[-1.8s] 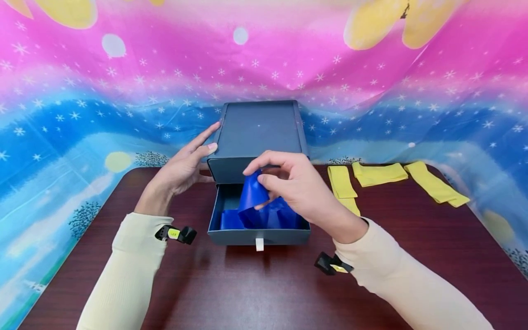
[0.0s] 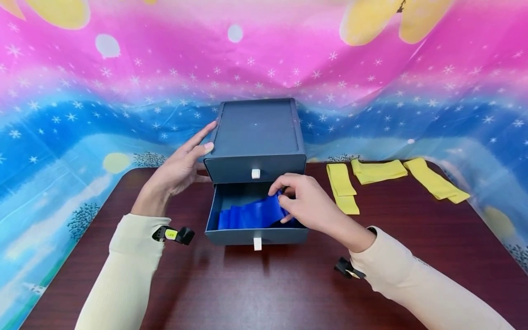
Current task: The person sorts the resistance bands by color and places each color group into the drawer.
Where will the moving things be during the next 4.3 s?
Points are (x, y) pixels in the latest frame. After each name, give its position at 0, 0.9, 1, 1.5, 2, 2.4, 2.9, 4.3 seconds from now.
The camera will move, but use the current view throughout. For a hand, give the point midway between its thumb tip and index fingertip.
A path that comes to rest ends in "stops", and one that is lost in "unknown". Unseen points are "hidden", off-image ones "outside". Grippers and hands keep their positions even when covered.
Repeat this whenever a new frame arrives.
gray drawer with white tab: (257, 234) (257, 234) (257, 234) (257, 234) (257, 234) (257, 234) (256, 233) (258, 191)
right hand: (278, 199) (302, 194) (303, 195) (293, 217) (279, 247) (267, 253) (254, 249) (259, 199)

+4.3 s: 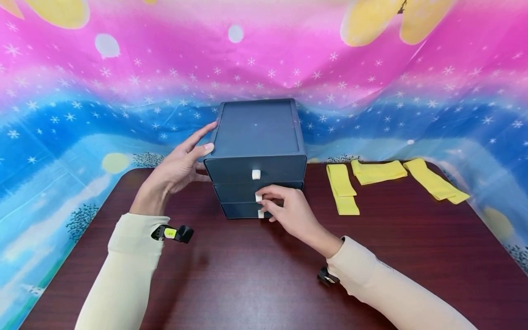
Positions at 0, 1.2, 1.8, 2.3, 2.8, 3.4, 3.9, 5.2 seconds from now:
gray drawer with white tab: (256, 211) (256, 211) (257, 229) (259, 239) stops
right hand: (260, 200) (262, 218) (261, 241) (259, 260) (262, 266) (297, 241) (338, 200) (345, 194)

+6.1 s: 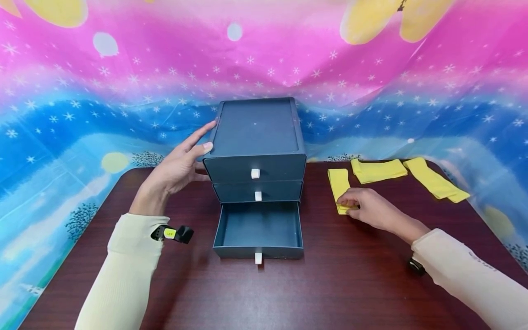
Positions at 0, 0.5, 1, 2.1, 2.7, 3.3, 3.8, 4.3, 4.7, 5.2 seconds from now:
yellow resistance band: (340, 190) (341, 190) (341, 196) (327, 203) (268, 219) (247, 231) (248, 232) (239, 235) (244, 235) (246, 235)
right hand: (346, 209) (344, 211) (347, 203) (335, 187) (271, 205) (248, 213) (245, 216) (243, 227) (254, 224) (288, 210)

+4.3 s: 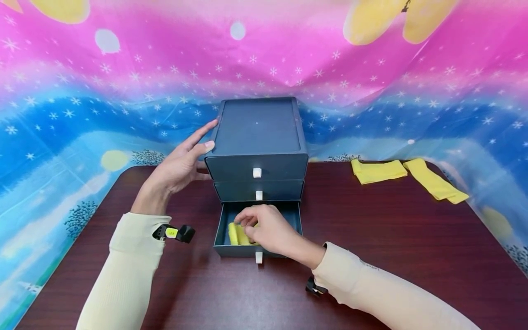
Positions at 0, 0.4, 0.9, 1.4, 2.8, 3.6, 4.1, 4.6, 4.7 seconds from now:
yellow resistance band: (380, 171) (380, 171) (380, 171) (380, 171) (377, 169) (372, 170) (363, 171) (358, 173) (355, 176)
right hand: (244, 226) (256, 223) (290, 209) (335, 178) (357, 171) (357, 172) (362, 168) stops

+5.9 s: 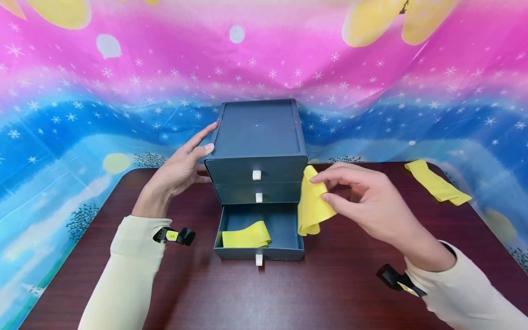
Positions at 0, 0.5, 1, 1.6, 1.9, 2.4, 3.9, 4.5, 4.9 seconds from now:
yellow resistance band: (314, 203) (261, 215) (231, 223) (237, 228) (250, 231) (261, 231) (271, 230) stops
right hand: (320, 190) (262, 205) (229, 209) (241, 219) (260, 221) (276, 225) (353, 195) (409, 187) (433, 187)

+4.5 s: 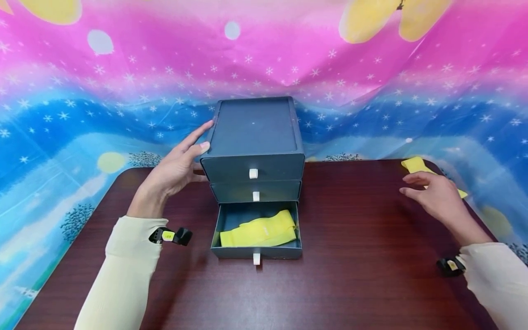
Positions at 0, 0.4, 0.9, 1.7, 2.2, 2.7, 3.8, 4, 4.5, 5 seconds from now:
yellow resistance band: (417, 167) (417, 167) (429, 176) (432, 178) (431, 179) (423, 173) (376, 180) (363, 191) (299, 207) (250, 216)
right hand: (406, 184) (430, 184) (439, 190) (450, 195) (451, 194) (437, 183) (388, 177) (372, 184) (306, 205) (252, 216)

